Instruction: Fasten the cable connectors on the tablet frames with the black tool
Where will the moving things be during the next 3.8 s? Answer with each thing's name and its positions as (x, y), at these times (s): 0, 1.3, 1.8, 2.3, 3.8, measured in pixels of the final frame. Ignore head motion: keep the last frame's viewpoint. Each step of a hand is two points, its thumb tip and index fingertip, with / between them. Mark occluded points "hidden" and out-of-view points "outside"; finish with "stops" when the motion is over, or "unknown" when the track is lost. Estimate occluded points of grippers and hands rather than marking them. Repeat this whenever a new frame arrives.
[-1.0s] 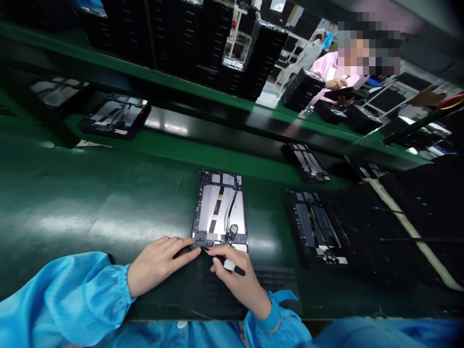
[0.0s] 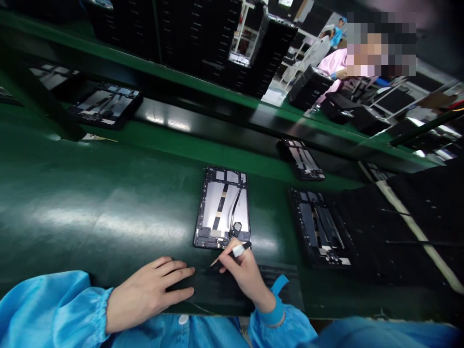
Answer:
black tweezers with white band: (232, 253) (225, 222) (226, 222) (227, 222) (256, 217)
left hand: (182, 290)/(195, 291) (193, 250)/(201, 246) (193, 250)/(200, 246) (186, 248)/(204, 244) (197, 250)/(205, 244)
right hand: (215, 253)/(221, 260) (210, 223)/(218, 227) (210, 223)/(218, 227) (214, 221)/(221, 226) (250, 212)/(250, 222)

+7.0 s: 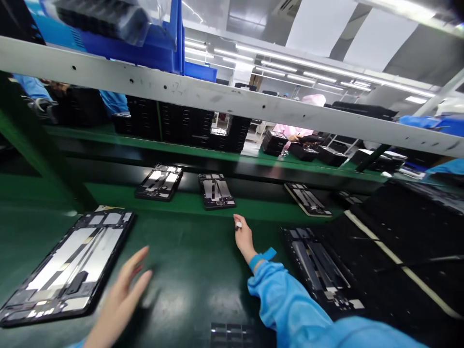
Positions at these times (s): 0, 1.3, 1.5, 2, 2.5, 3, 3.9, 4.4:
black tweezers with white band: (238, 224) (261, 320) (262, 330) (220, 308) (215, 317) (214, 318) (233, 327) (247, 326)
open tablet frame: (217, 190) (217, 263) stops
right hand: (238, 225)/(233, 216) (248, 330)/(248, 311) (242, 323)/(238, 312) (208, 303)/(207, 301) (216, 316)/(201, 309) (217, 318)/(199, 305) (219, 319)/(213, 319) (230, 316)/(223, 318)

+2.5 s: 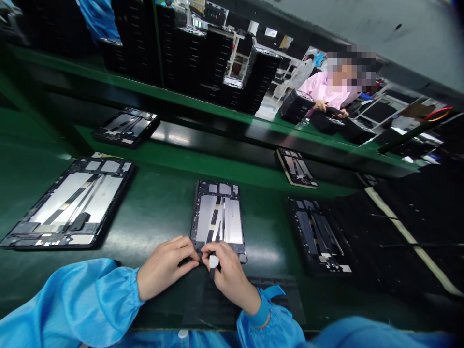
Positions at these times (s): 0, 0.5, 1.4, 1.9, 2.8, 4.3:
black tweezers with white band: (214, 263) (213, 264) (230, 272) (243, 273) (226, 274) (223, 277)
left hand: (197, 258)/(196, 263) (183, 264)/(197, 259) (182, 264)/(199, 258) (181, 264)/(199, 258) (179, 265)/(196, 261) (186, 314)/(196, 311)
right hand: (214, 262)/(200, 256) (215, 263)/(199, 252) (218, 265)/(212, 264) (228, 264)/(221, 265) (215, 270)/(207, 267) (208, 276)/(212, 283)

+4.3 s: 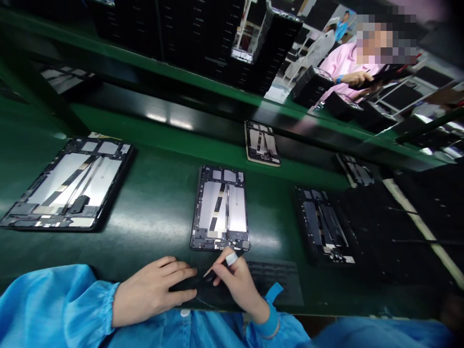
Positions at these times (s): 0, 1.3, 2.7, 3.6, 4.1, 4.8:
black tweezers with white band: (225, 263) (221, 220) (236, 230) (236, 228) (254, 225) (242, 229)
open tablet frame: (221, 208) (221, 208) (221, 208) (221, 208) (224, 209) (258, 129)
open tablet frame: (262, 143) (262, 143) (262, 143) (262, 143) (262, 143) (205, 119)
left hand: (188, 295)/(198, 292) (188, 250)/(196, 248) (187, 248)/(201, 245) (196, 249)/(208, 242) (204, 249)/(211, 237) (223, 129)/(220, 126)
right hand: (210, 261)/(214, 267) (202, 223)/(211, 229) (223, 230)/(227, 235) (223, 228)/(226, 234) (253, 216)/(252, 225) (233, 225)/(225, 215)

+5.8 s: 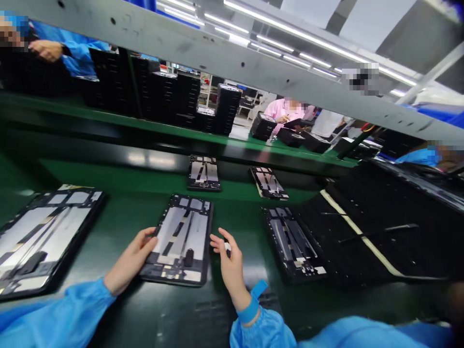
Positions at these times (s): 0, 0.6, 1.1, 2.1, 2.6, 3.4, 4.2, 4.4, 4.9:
black tweezers with white band: (227, 247) (231, 266) (192, 283) (185, 289) (208, 282) (211, 292) (208, 303) (200, 313) (203, 304)
open tablet frame: (179, 239) (192, 243) stops
left hand: (158, 239)/(161, 232) (162, 286)/(168, 254) unknown
right hand: (221, 238)/(218, 230) (218, 285)/(220, 249) (185, 280)/(176, 263) (182, 281)/(168, 268) (193, 278)/(183, 268) (197, 287)/(190, 288) (188, 308)/(189, 313) (183, 319)/(187, 323) (184, 307)/(192, 315)

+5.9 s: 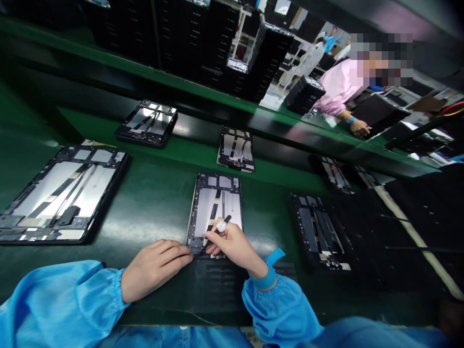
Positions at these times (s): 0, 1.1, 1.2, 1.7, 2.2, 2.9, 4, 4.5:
black tweezers with white band: (219, 229) (233, 237) (231, 238) (233, 238) (232, 238) (256, 238) (243, 231) (256, 237)
open tablet frame: (216, 214) (216, 214) (216, 214) (216, 214) (216, 214) (219, 215) (226, 140) (226, 140)
open tablet frame: (236, 149) (236, 149) (236, 149) (236, 149) (236, 149) (236, 149) hidden (209, 226)
left hand: (183, 260)/(193, 257) (179, 257)/(196, 256) (179, 257)/(196, 256) (178, 256)/(199, 253) (183, 258)/(199, 254) (205, 256)/(212, 245) unknown
right hand: (201, 233)/(209, 237) (220, 235)/(224, 240) (219, 237)/(223, 242) (218, 237)/(224, 241) (217, 237)/(222, 242) (252, 228)/(252, 237) (233, 224)/(227, 219) (251, 230)/(241, 222)

